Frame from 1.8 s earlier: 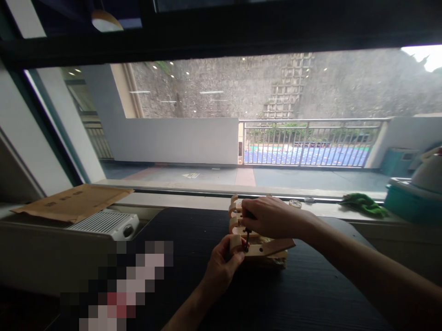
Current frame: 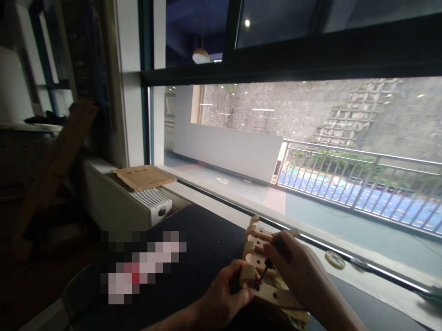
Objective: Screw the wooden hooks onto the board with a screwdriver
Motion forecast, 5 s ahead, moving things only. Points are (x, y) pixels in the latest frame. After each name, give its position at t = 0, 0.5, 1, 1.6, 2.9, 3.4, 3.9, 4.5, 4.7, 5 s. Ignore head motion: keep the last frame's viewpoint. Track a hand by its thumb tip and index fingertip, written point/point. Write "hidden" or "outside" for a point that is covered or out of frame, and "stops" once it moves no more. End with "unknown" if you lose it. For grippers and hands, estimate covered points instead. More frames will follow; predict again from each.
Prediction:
right hand: (265, 247)/(272, 255) (270, 246)/(274, 256) (274, 246)/(272, 253) (271, 244)/(268, 251) (275, 242)/(273, 250) (275, 247)/(273, 252) (277, 250)/(272, 249) (271, 249)/(269, 251) (273, 244)/(274, 251) (275, 248)/(272, 247)

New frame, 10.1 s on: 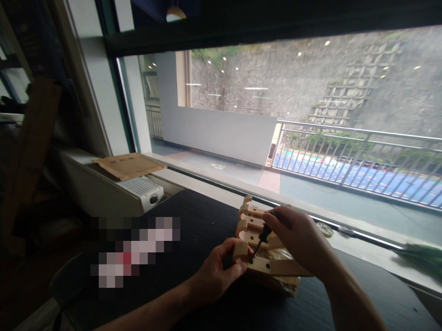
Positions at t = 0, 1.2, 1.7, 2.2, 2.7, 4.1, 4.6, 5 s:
right hand: (265, 215)/(266, 226) (262, 220)/(262, 227) (261, 222)/(259, 223) (258, 222)/(258, 225) (259, 222)/(262, 229) (262, 220)/(265, 226) (261, 220)/(269, 231) (264, 227)/(263, 228)

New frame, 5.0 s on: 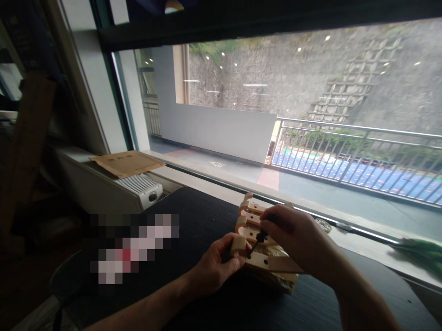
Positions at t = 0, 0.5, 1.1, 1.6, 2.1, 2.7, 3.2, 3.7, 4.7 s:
left hand: (246, 261)/(248, 252) (246, 261)/(248, 252) (246, 260)/(249, 251) (247, 260)/(249, 251) (246, 260)/(249, 251) (246, 260)/(249, 251) (246, 261)/(249, 252) (244, 260)/(249, 250) (264, 238)/(259, 216)
right hand: (263, 223)/(262, 224) (263, 217)/(267, 223) (263, 216)/(265, 224) (260, 220)/(262, 224) (261, 217)/(264, 224) (261, 213)/(265, 223) (257, 221)/(258, 225) (260, 215)/(265, 223) (267, 217)/(253, 211)

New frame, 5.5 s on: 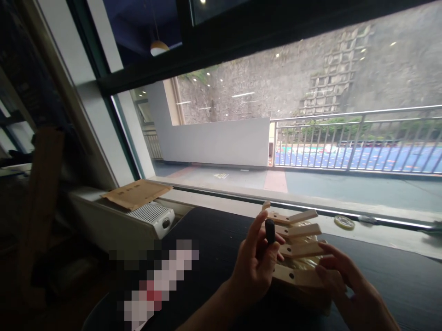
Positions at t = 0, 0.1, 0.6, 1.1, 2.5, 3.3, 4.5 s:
left hand: (276, 247)/(267, 216) (277, 248)/(268, 216) (276, 243)/(264, 212) (275, 240)/(265, 209) (275, 238)/(276, 220) (282, 243)/(283, 230) (278, 243)/(282, 237)
right hand: (320, 270)/(319, 247) (319, 271)/(317, 249) (316, 271)/(311, 253) stops

